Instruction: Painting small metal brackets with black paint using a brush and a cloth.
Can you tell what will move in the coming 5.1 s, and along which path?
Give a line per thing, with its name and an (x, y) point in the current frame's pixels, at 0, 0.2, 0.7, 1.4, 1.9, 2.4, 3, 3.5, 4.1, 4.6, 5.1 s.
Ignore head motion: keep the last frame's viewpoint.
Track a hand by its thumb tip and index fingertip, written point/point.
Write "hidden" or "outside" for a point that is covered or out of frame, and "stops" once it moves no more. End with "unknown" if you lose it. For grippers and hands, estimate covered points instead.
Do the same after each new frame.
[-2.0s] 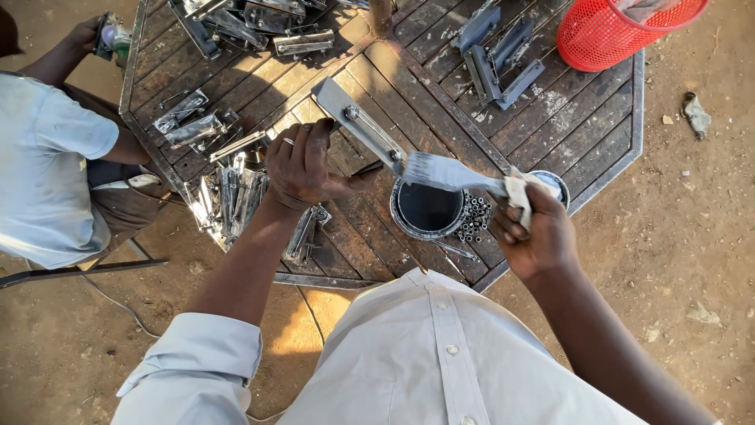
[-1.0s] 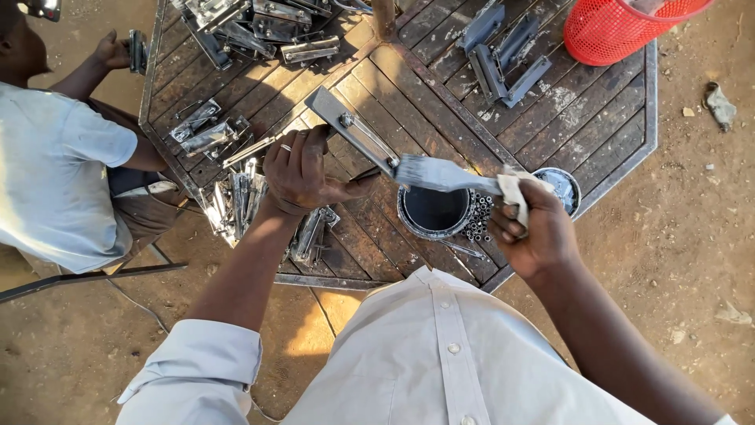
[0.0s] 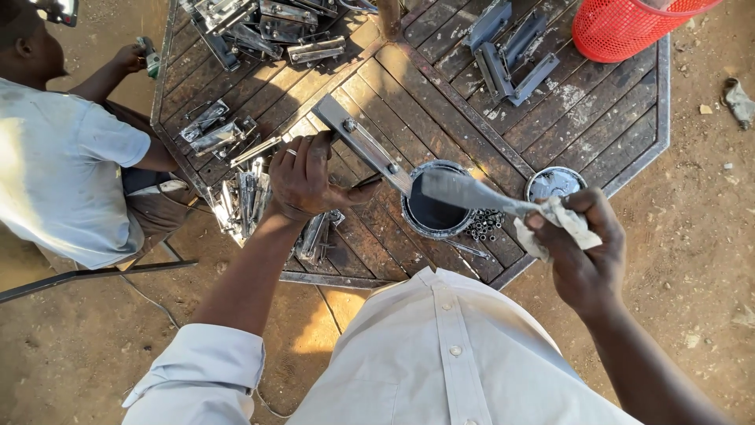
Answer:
grey angled metal bracket: (362, 144) (368, 145) (360, 143) (359, 142) (368, 179) (374, 193) (377, 209) (367, 195) (381, 223) (394, 225) (404, 217)
paintbrush: (474, 195) (445, 174) (468, 186) (452, 192) (474, 204) (430, 220) (439, 172) (439, 234) (448, 133) (453, 146) (487, 134)
white cloth rag: (560, 224) (534, 205) (539, 207) (513, 210) (551, 208) (505, 203) (515, 190) (531, 224) (527, 154) (530, 161) (571, 171)
left hand: (374, 193)/(329, 137) (381, 194)/(336, 136) (371, 193)/(324, 135) (373, 198)/(325, 136) (358, 208)/(347, 153) (365, 231)/(364, 176) (367, 249)/(375, 183) (352, 232)/(351, 162) (367, 267)/(373, 191) (377, 268)/(376, 197) (385, 260)/(381, 177)
right hand: (537, 219)/(556, 221) (505, 198)/(529, 197) (538, 196)/(534, 194) (512, 199)/(506, 197) (545, 202)/(540, 207) (498, 201)/(478, 200) (513, 179)/(511, 171) (516, 214)/(516, 200) (516, 152)/(513, 146) (524, 153)/(509, 154) (544, 163)/(579, 172)

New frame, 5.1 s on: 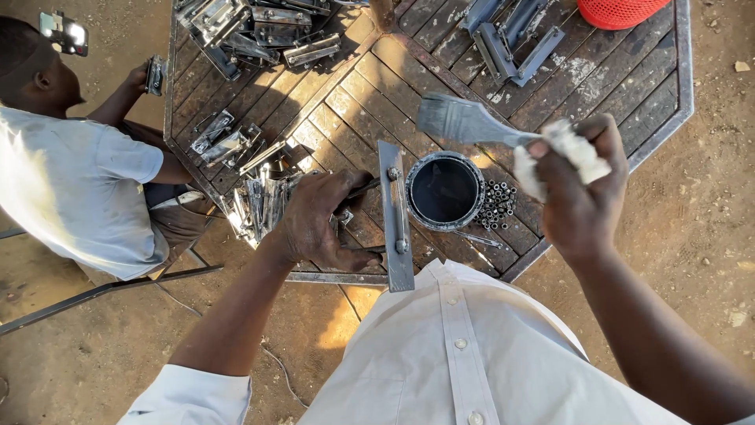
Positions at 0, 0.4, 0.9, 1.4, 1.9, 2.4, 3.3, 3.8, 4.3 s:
grey angled metal bracket: (395, 216) (389, 196) (388, 179) (373, 158) (368, 146) (356, 146) (382, 163) stops
paintbrush: (474, 124) (455, 201) (472, 145) (421, 205) (468, 191) (467, 186) (472, 160) (455, 186) (439, 181)
white cloth rag: (564, 156) (521, 247) (564, 200) (514, 256) (546, 248) (552, 231) (548, 194) (522, 210) (510, 202)
left hand: (379, 261)/(369, 178) (377, 236)/(356, 158) (384, 218)/(353, 149) (381, 205)/(342, 142) (375, 190)/(330, 134) (367, 185)/(315, 133) (358, 161)/(375, 193) (356, 165)/(391, 194) (355, 164)/(393, 194)
right hand: (535, 150)/(573, 156) (499, 242)/(509, 230) (517, 194)/(570, 186) (486, 230)/(494, 232) (515, 238)/(534, 223) (518, 225)/(542, 222) (545, 181)/(529, 178) (520, 206)/(526, 194) (505, 197)/(514, 187)

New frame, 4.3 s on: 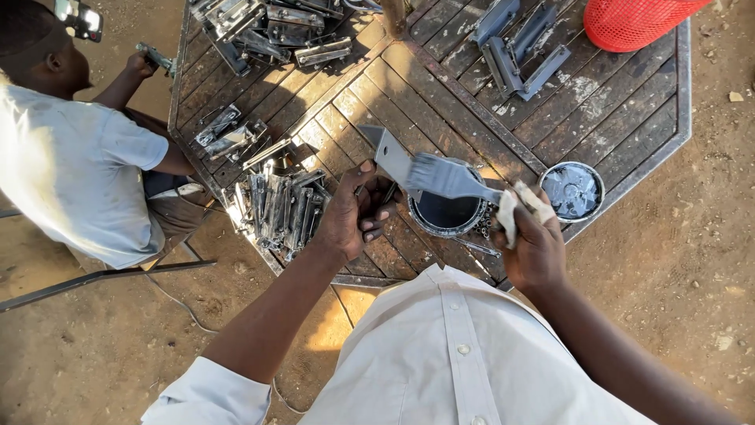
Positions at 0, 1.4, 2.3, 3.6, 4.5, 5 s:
grey angled metal bracket: (393, 158) (388, 169) (377, 167) (404, 201) (398, 199) (389, 201)
paintbrush: (453, 181) (458, 185) (481, 186) (447, 174) stops
white cloth rag: (517, 209) (516, 218) (524, 224) (484, 199) stops
metal clamp bar with bolts: (479, 248) (479, 248) (479, 248) (474, 246) (455, 208) (436, 213)
left hand: (368, 161)/(402, 193) (356, 169)/(390, 191) (348, 170)/(384, 186) (383, 202)/(405, 232) (370, 198)/(407, 238) (362, 199)/(398, 237)
right hand: (512, 204)/(522, 195) (520, 210)/(532, 195) (527, 220)/(536, 215) (481, 246)/(481, 236) (462, 223)/(456, 226) (451, 225)/(447, 228)

